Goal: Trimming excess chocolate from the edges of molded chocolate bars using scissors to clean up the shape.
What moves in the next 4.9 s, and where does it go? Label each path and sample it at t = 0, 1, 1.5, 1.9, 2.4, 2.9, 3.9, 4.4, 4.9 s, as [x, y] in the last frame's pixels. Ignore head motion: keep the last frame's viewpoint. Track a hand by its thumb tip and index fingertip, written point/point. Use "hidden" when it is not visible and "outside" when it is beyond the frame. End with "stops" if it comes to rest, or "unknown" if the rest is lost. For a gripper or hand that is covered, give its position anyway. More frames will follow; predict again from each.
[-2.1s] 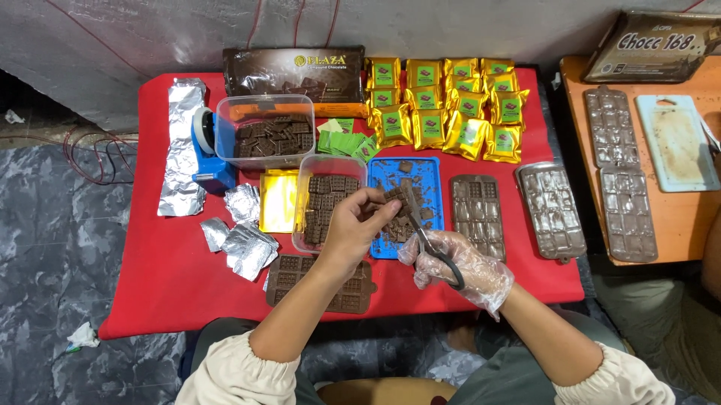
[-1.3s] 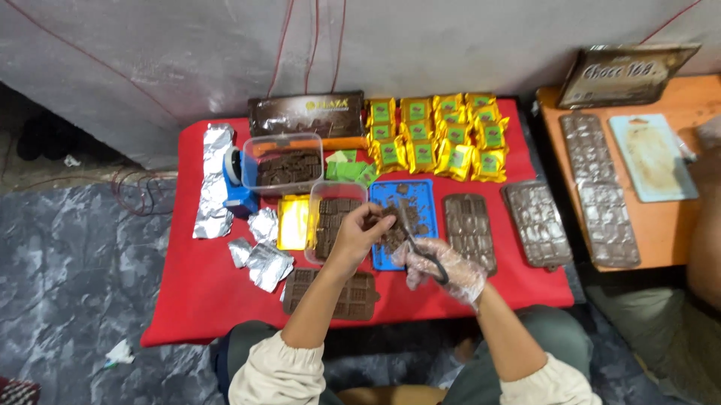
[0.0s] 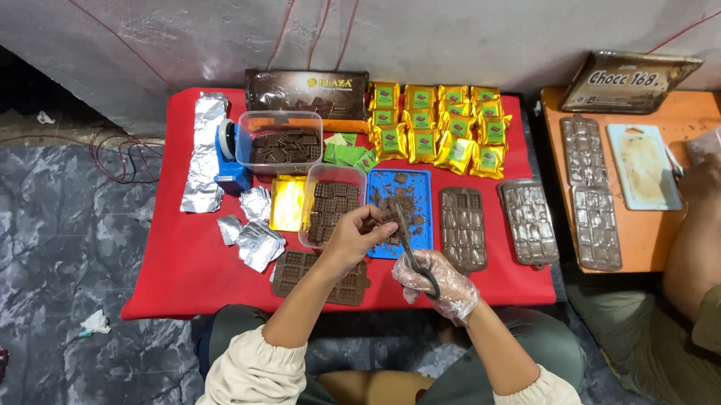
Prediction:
black-handled scissors: [412, 256] [410, 233] [404, 253] [410, 253] [409, 250] [408, 251] [413, 244] [436, 222] [436, 223]
small molded chocolate bar: [389, 220] [382, 209] [389, 211] [393, 209] [393, 207] [393, 211] [391, 210] [394, 221] [405, 226]
left hand: [393, 227]/[384, 226] [375, 208]/[374, 207] [383, 212]/[379, 208] [387, 217]/[380, 214] [389, 218]/[380, 216] [389, 218]/[380, 217] [388, 217]/[382, 214] [393, 219]/[390, 217] [398, 228]/[399, 222]
right hand: [396, 274]/[402, 276] [385, 239]/[393, 230] [385, 257]/[383, 254] [392, 258]/[392, 257] [392, 259]/[392, 257] [390, 259]/[390, 257] [390, 251]/[397, 251] [414, 224]/[418, 222] [415, 226]/[419, 225]

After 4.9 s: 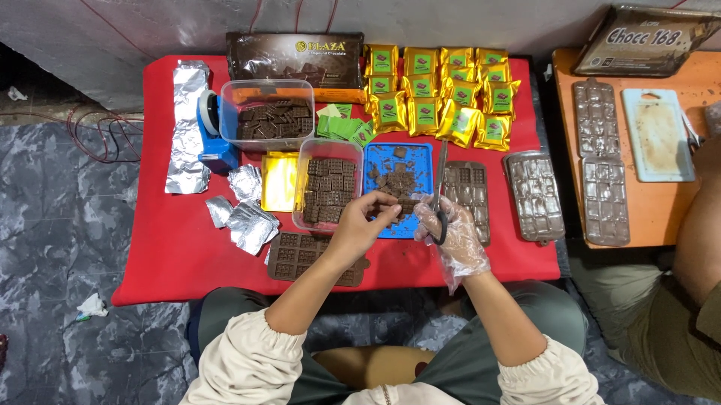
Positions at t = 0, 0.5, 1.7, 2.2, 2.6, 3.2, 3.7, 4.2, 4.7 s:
black-handled scissors: [438, 202] [435, 206] [406, 232] [407, 233] [408, 231] [425, 206] [416, 210] [419, 209] [432, 203]
small molded chocolate bar: [404, 206] [402, 203] [390, 193] [390, 196] [390, 195] [397, 207] hidden hidden hidden
left hand: [398, 209]/[398, 202] [397, 205]/[401, 199] [384, 195]/[380, 191] [385, 198]/[380, 192] [387, 198]/[379, 193] [399, 209]/[393, 203] [383, 196]/[379, 219] [397, 210]/[391, 200] [393, 190]/[388, 172]
right hand: [415, 207]/[420, 205] [411, 213]/[417, 208] [386, 241]/[390, 241] [389, 240]/[392, 242] [384, 243]/[394, 245] [404, 212]/[410, 212] [406, 227]/[413, 216] [421, 232]/[422, 213] [435, 226]/[439, 204]

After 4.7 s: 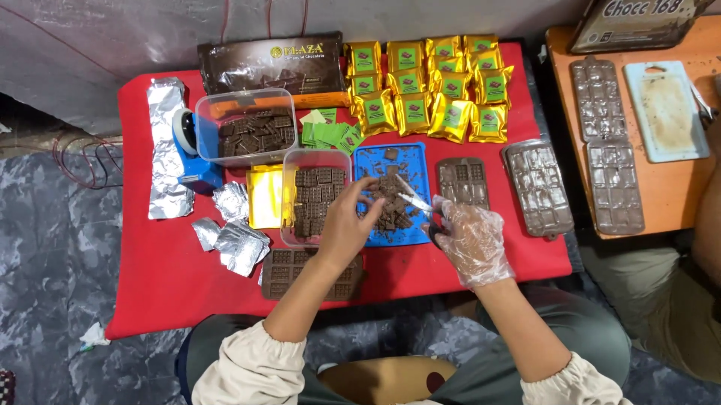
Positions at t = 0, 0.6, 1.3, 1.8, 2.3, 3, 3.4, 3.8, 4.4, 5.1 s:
black-handled scissors: [426, 208] [420, 229] [440, 217] [426, 234] [419, 231] [413, 239] stops
filled brown silicone chocolate mold: [464, 197] [464, 197] [464, 197] [464, 197] [464, 197] [462, 204] [458, 206] [455, 181] [416, 214] [414, 234]
left hand: [381, 200]/[375, 181] [394, 218]/[393, 214] [390, 215]/[383, 218] [383, 217]/[379, 212] [383, 215]/[381, 215] [380, 218]/[372, 196] [380, 215]/[374, 190] [389, 213]/[383, 195] [384, 198]/[383, 189] [388, 210]/[396, 200]
right hand: [431, 232]/[434, 208] [437, 250]/[430, 210] [448, 242]/[450, 209] [420, 257]/[430, 247] [409, 254]/[426, 244] [472, 180]/[485, 174] [465, 172]/[476, 173] [464, 170]/[476, 154] [430, 182]/[432, 165] [432, 180]/[428, 170]

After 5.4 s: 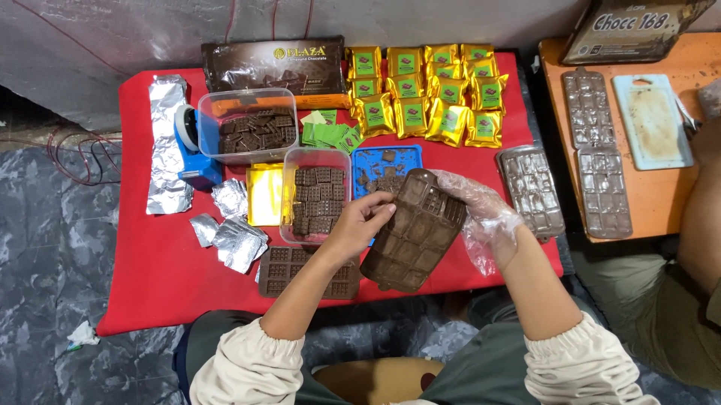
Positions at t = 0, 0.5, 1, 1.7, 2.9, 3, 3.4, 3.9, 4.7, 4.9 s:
filled brown silicone chocolate mold: [413, 231] [412, 232] [408, 237] [404, 225] [426, 196] [443, 204] [468, 211] [461, 209] stops
small molded chocolate bar: hidden hidden hidden hidden hidden [458, 195] [478, 197] [447, 196] [365, 188] [361, 191]
left hand: [389, 208]/[395, 199] [392, 218]/[398, 210] [388, 218]/[399, 210] [385, 209]/[387, 192] [386, 201]/[387, 188] [379, 202]/[386, 190] [369, 200]/[372, 185] [378, 211]/[386, 207] [368, 193]/[371, 192] [362, 188]/[367, 188]
right hand: [437, 181]/[431, 172] [435, 184]/[423, 174] [431, 187]/[416, 174] [427, 183]/[430, 161] [454, 190]/[456, 180] [460, 193]/[463, 183] [482, 191]/[487, 187] [452, 199]/[448, 192] [407, 251]/[418, 225] [405, 254]/[418, 234]

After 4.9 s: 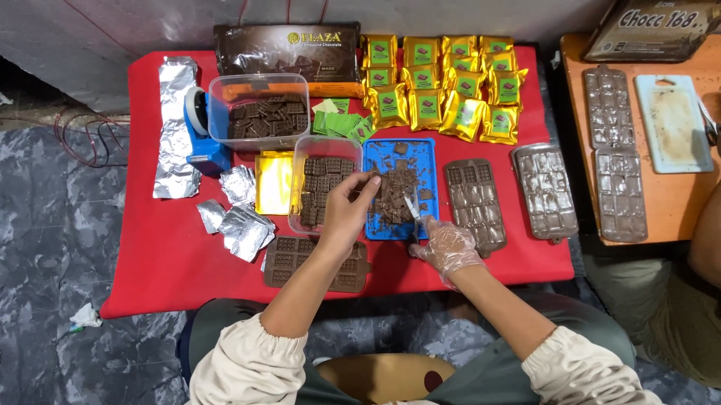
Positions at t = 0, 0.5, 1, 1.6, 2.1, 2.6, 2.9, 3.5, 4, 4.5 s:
black-handled scissors: [417, 218] [428, 211] [440, 172] [432, 163] [456, 169] [423, 221] [416, 231] [417, 232] [416, 232] [446, 206]
small molded chocolate bar: [373, 182] [376, 181] [401, 183] [391, 193] [411, 204] [395, 186] [397, 186] [396, 191] [397, 190] [411, 214]
left hand: [374, 179]/[378, 179] [379, 181]/[383, 176] [396, 199]/[405, 175] [399, 204]/[393, 178] [410, 210]/[411, 199] [384, 185]/[380, 178] [392, 190]/[386, 179] [394, 194]/[387, 186] [395, 194]/[390, 185] [411, 215]/[411, 204]
right hand: [412, 249]/[426, 230] [415, 220]/[426, 201] [407, 183]/[417, 168] [398, 182]/[412, 164] [416, 192]/[429, 174] [404, 230]/[405, 223] [399, 247]/[402, 235] [396, 247]/[401, 237] [393, 247]/[404, 240] [423, 213]/[424, 208]

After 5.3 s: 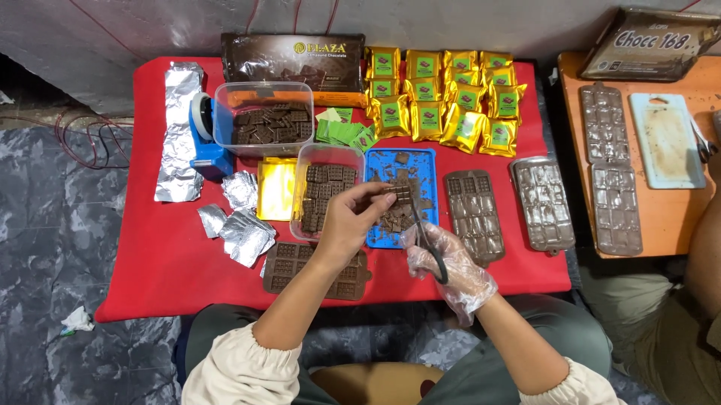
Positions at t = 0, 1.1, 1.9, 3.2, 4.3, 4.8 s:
black-handled scissors: [424, 237] [428, 230] [440, 223] [421, 242] [446, 215] [426, 233]
small molded chocolate bar: [400, 197] [402, 196] [404, 203] [401, 196] [413, 220] [402, 197]
left hand: [396, 199]/[392, 187] [398, 200]/[395, 191] [402, 211]/[397, 200] [397, 203]/[391, 197] [411, 223]/[409, 216] [393, 201]/[392, 195]
right hand: [401, 252]/[404, 241] [404, 244]/[412, 237] [417, 231]/[420, 229] [401, 256]/[407, 252] [422, 225]/[427, 222] [420, 241]/[404, 238]

